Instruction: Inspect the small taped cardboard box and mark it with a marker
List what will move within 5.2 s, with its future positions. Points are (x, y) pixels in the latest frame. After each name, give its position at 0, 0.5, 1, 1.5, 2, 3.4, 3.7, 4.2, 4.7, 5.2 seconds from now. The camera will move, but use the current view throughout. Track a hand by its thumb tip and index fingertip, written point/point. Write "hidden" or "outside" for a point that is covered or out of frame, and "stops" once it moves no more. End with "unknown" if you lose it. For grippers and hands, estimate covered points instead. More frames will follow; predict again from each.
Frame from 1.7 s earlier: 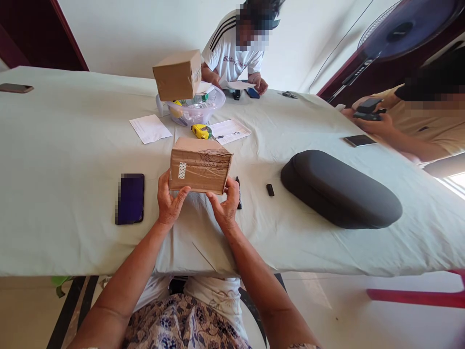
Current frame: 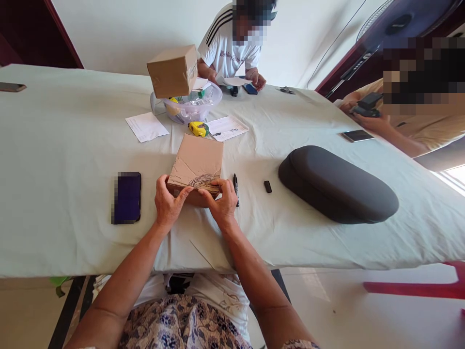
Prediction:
small taped cardboard box: (195, 169) (192, 168) (179, 159) (194, 161) (196, 162) (202, 172) (198, 170) (181, 158) (184, 157) (187, 158)
left hand: (191, 187)/(168, 176) (165, 178)/(165, 173) (145, 172)/(150, 175) (172, 178)/(158, 168) (189, 194)/(163, 164) unknown
right hand: (200, 188)/(209, 185) (212, 187)/(217, 174) (195, 199)/(200, 177) (203, 193)/(206, 182) (195, 197)/(195, 191) (239, 179)/(239, 184) (234, 178)/(234, 179) (222, 181)/(221, 179) (223, 183)/(227, 178) (219, 184)/(227, 182)

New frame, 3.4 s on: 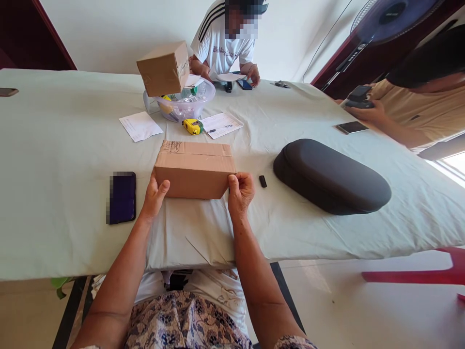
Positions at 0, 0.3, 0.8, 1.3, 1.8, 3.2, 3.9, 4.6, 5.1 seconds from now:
small taped cardboard box: (195, 170) (190, 167) (173, 156) (176, 155) (180, 156) (182, 158) (191, 155) (178, 164) (178, 165)
right hand: (231, 174)/(232, 180) (227, 174)/(227, 174) (215, 177)/(215, 175) (216, 179)/(220, 174) (212, 181)/(220, 178) (213, 181)/(210, 194) (217, 175)/(230, 156) (209, 184)/(212, 175) (197, 193)/(197, 180)

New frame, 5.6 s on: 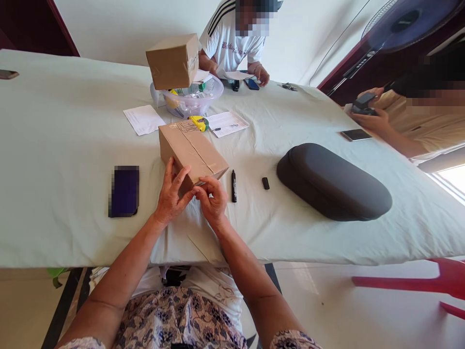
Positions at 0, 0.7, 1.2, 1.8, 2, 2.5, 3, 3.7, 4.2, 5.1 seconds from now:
small taped cardboard box: (192, 157) (194, 159) (193, 159) (183, 156) (190, 157) (193, 163) (189, 164) (180, 155) (198, 154) (195, 154)
left hand: (196, 192)/(187, 167) (190, 190)/(186, 169) (185, 187)/(177, 168) (145, 168)/(149, 164) (155, 169)/(156, 167) (166, 171)/(165, 176) (160, 169)/(165, 167) (143, 162)/(158, 158) (187, 183)/(179, 167) (190, 184)/(176, 166)
right hand: (196, 187)/(199, 180) (228, 171)/(227, 167) (220, 175)/(216, 178) (215, 176)/(211, 172) (221, 181)/(218, 165) (221, 178)/(216, 181) (206, 185)/(210, 186) (199, 186)/(202, 174) (214, 179)/(227, 166) (218, 182)/(223, 169)

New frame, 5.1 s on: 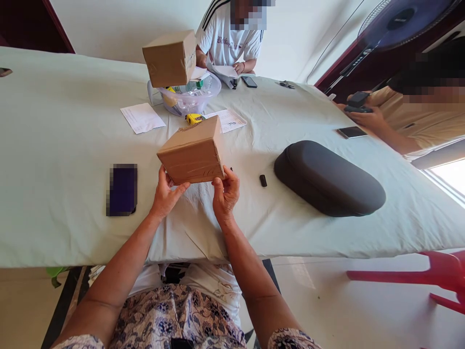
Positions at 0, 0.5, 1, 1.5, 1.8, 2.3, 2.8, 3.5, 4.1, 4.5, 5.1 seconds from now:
small taped cardboard box: (193, 152) (191, 155) (193, 158) (195, 162) (197, 159) (198, 158) (196, 157) (182, 149) (195, 152) (190, 152) (182, 152)
left hand: (188, 182)/(174, 164) (162, 168)/(167, 169) (158, 166)/(166, 171) (156, 164)/(163, 170) (154, 163)/(164, 170) (151, 167)/(157, 158) (158, 167)/(162, 157) (151, 163)/(158, 157) (186, 182)/(162, 160) (179, 175)/(158, 161) (165, 167)/(143, 154)
right hand: (216, 179)/(220, 167) (204, 187)/(204, 175) (204, 185)/(206, 172) (232, 169)/(238, 163) (242, 168)/(236, 168) (247, 169)/(239, 178) (234, 169)/(231, 170) (219, 173)/(220, 170) (197, 179)/(232, 160) (214, 173)/(225, 163) (198, 187)/(202, 181)

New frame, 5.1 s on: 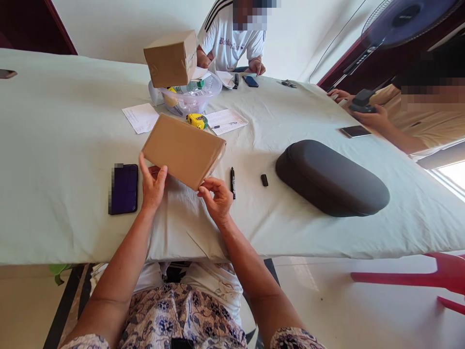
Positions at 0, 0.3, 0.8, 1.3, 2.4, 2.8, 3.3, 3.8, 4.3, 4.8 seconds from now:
small taped cardboard box: (183, 151) (193, 155) (193, 156) (192, 158) (191, 149) (190, 147) (198, 148) (199, 151) (201, 150) (188, 147)
left hand: (166, 166)/(144, 154) (183, 180)/(179, 162) (192, 186)/(183, 165) (179, 178)/(174, 163) (167, 172)/(164, 162) (164, 169)/(162, 163) (183, 177)/(175, 171) (181, 176)/(177, 173) (184, 178)/(179, 174) (173, 172)/(169, 170)
right hand: (199, 186)/(203, 181) (193, 191)/(189, 181) (198, 180)/(222, 160) (218, 173)/(217, 167) (203, 177)/(221, 156) (192, 183)/(200, 163) (200, 176)/(208, 174) (206, 172)/(206, 164) (207, 171)/(206, 168) (230, 174)/(234, 167)

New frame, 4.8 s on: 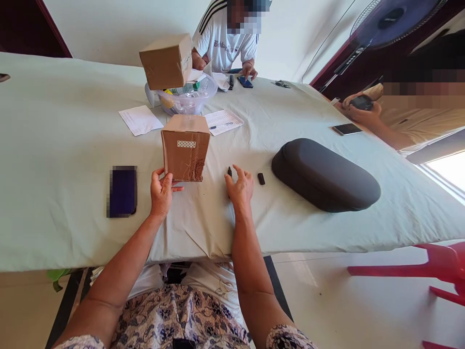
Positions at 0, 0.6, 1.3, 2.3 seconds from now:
black marker pen: (230, 177) (234, 173) (221, 186) (228, 176)
right hand: (227, 174)/(231, 167) (226, 171)/(224, 161) (203, 187)/(200, 182) (210, 177)/(221, 163)

